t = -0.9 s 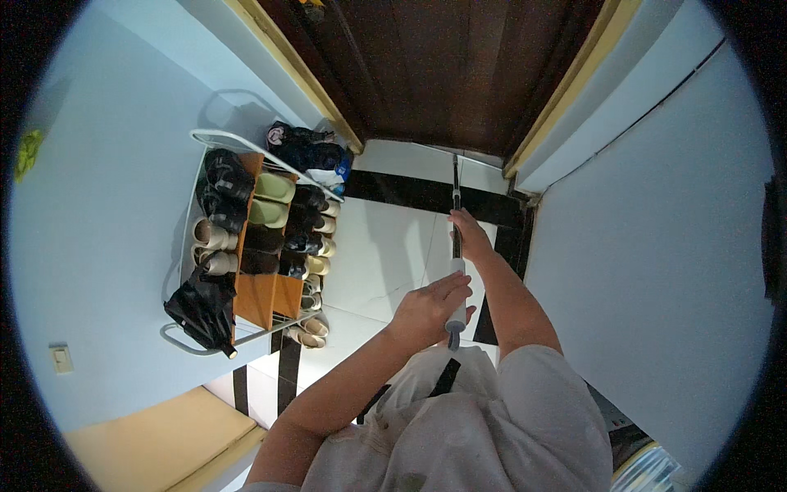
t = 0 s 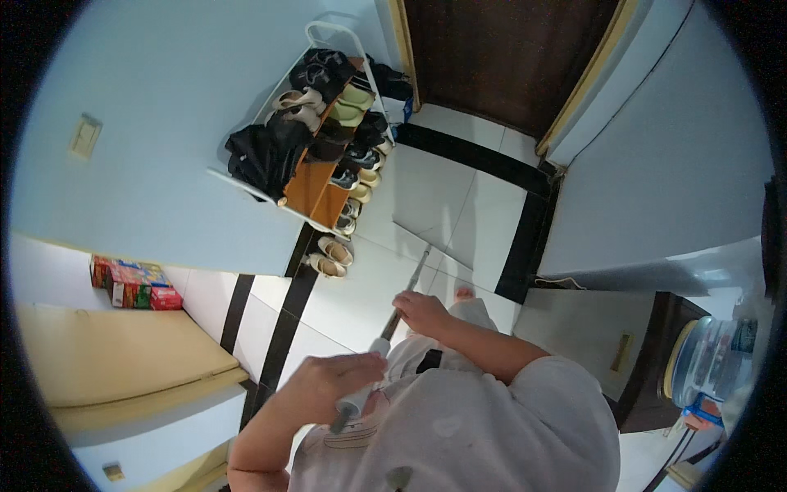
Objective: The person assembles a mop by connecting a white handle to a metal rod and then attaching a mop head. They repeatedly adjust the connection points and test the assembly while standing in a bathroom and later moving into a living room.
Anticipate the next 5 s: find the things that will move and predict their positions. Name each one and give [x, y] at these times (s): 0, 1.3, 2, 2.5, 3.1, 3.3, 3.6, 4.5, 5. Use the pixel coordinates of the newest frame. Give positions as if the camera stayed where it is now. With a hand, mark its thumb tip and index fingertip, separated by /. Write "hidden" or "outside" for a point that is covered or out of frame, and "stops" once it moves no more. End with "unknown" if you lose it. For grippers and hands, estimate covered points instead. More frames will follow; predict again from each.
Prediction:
floor squeegee mop with metal pole and white handle: [396, 317] [507, 250] [417, 370] [393, 333] [309, 451] [319, 456] [392, 397] [264, 464] [237, 437]
left hand: [357, 394]/[381, 373] [494, 304]/[516, 288] [403, 461]/[403, 453] [377, 407]/[373, 401] outside outside [354, 457]/[348, 456] outside [181, 443]/[190, 448]
right hand: [404, 311]/[398, 303] [500, 247]/[495, 231] [419, 355]/[411, 356] [402, 309]/[403, 304] [324, 436]/[329, 431] [337, 432]/[343, 427] [409, 373]/[417, 369] [284, 445]/[289, 442] [278, 426]/[278, 422]

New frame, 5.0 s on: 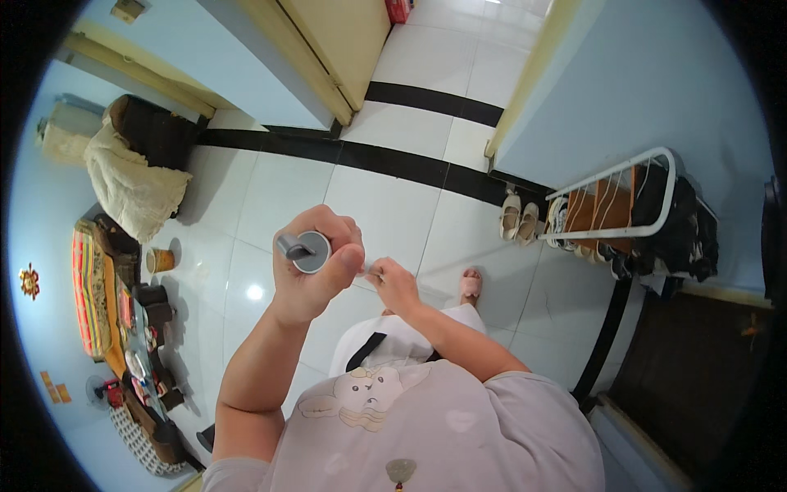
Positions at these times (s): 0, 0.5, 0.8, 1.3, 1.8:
floor squeegee mop with metal pole and white handle: [362, 268] [361, 222] [266, 276] [258, 271] [311, 180]
left hand: [359, 256]/[336, 255] [310, 255]/[289, 267] [153, 376]/[153, 377] [246, 287]/[228, 284] [296, 154]/[276, 150]
right hand: [369, 275]/[375, 274] [368, 235]/[367, 231] [308, 276]/[301, 267] [288, 280]/[279, 277] [344, 198]/[335, 201]

